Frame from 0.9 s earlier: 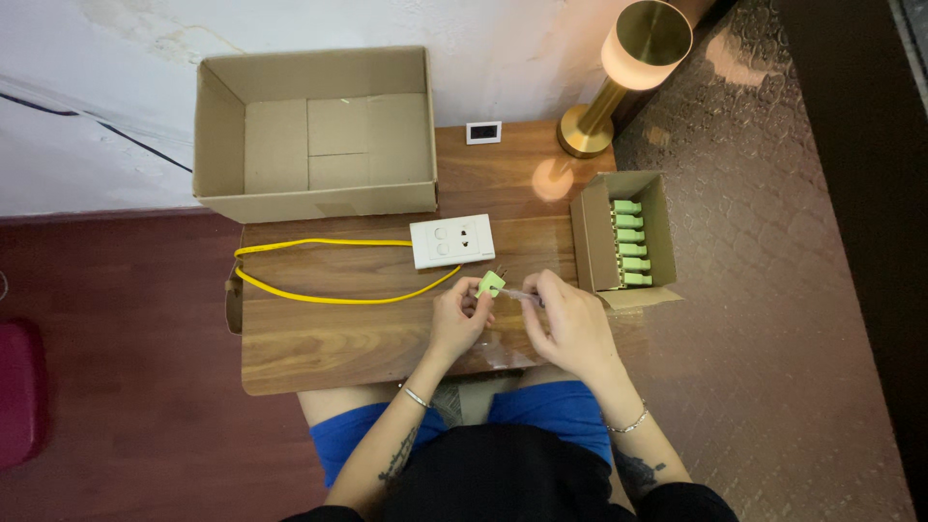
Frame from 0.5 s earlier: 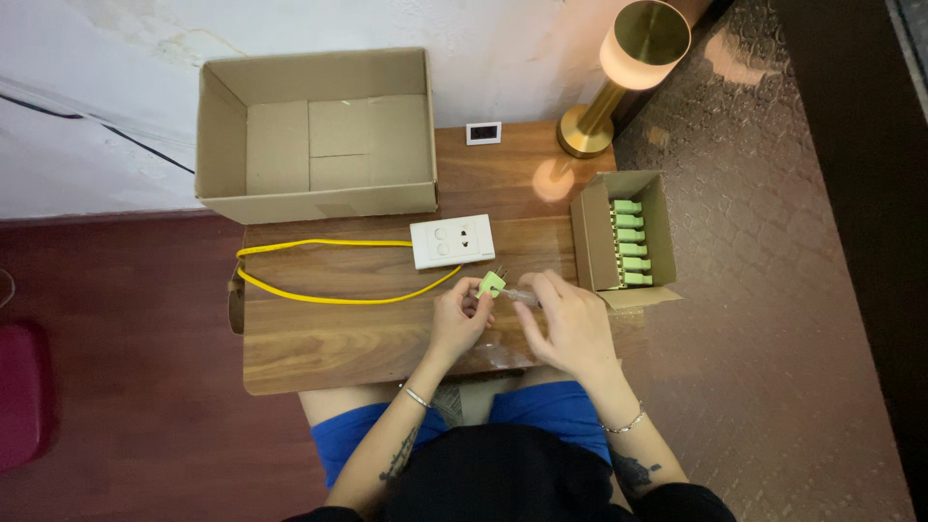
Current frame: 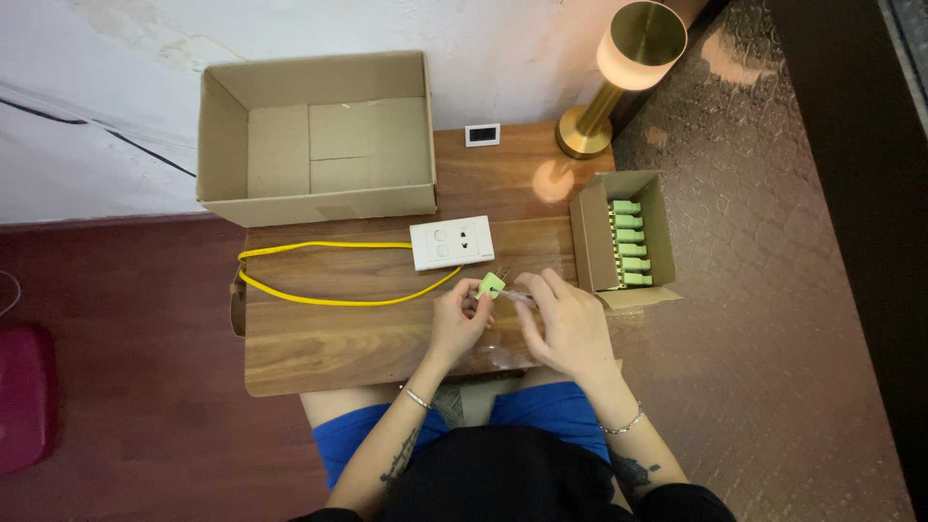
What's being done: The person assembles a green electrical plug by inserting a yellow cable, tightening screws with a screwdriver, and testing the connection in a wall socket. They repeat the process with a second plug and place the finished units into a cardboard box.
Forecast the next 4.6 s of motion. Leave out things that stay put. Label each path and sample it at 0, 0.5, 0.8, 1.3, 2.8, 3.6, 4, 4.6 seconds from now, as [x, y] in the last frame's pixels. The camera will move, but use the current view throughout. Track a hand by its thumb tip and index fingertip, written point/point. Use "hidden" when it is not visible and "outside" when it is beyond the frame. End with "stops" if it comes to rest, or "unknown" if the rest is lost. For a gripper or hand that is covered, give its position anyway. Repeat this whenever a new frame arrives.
right hand: [511, 306]/[512, 284] [513, 307]/[515, 285] [521, 306]/[516, 295] [521, 312]/[518, 298] [515, 316]/[521, 301] [512, 313]/[523, 305] [510, 309]/[525, 302] [532, 307]/[538, 306]

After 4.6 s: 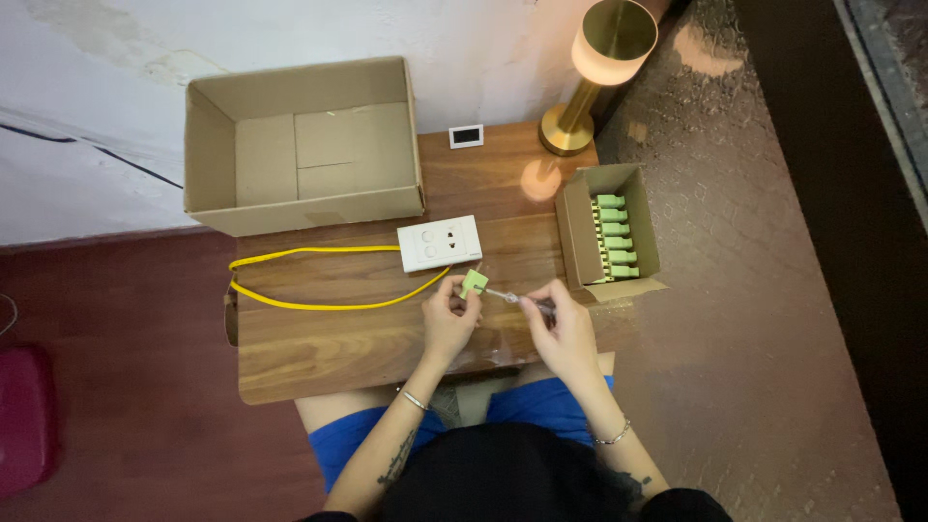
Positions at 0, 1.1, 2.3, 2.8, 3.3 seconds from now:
left hand: [469, 292]/[468, 282] [489, 284]/[477, 261] [603, 175]/[606, 180] [610, 181]/[612, 191] [594, 187]/[595, 200]
right hand: [520, 303]/[526, 302] [590, 257]/[603, 241] [589, 244]/[585, 217] [589, 252]/[588, 221] [589, 241]/[582, 225]

